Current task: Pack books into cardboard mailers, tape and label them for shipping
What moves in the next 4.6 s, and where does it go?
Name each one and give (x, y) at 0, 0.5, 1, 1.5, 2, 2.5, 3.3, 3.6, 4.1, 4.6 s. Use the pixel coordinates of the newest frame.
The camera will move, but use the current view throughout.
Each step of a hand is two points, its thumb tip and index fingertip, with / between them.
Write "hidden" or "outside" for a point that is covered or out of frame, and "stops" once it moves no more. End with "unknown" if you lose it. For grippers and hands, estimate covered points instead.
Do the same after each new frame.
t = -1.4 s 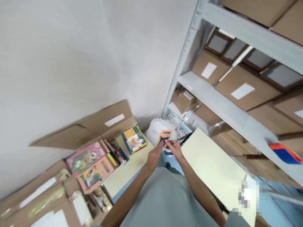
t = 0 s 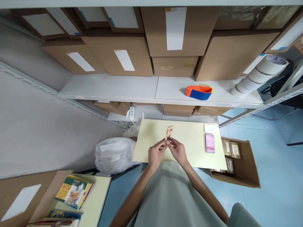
small pink book: (169, 134) (173, 136) (171, 140) (168, 136) (166, 142) (166, 141) (165, 144) (164, 143) (165, 144) (174, 140)
left hand: (167, 144)/(168, 140) (155, 141)/(153, 131) (166, 143)/(168, 141) (172, 149)/(172, 143) (158, 141)/(158, 136) (157, 144)/(157, 143) (154, 146)/(156, 143) (156, 144)/(155, 147) (155, 142)/(157, 140) (172, 152)/(176, 148)
right hand: (168, 142)/(167, 139) (176, 136)/(173, 137) (175, 140)/(171, 141) (168, 142)/(166, 144) (174, 141)/(169, 141) (173, 143)/(174, 141) (176, 142)/(173, 139) (172, 143)/(173, 146) (177, 138)/(173, 141) (170, 142)/(169, 141)

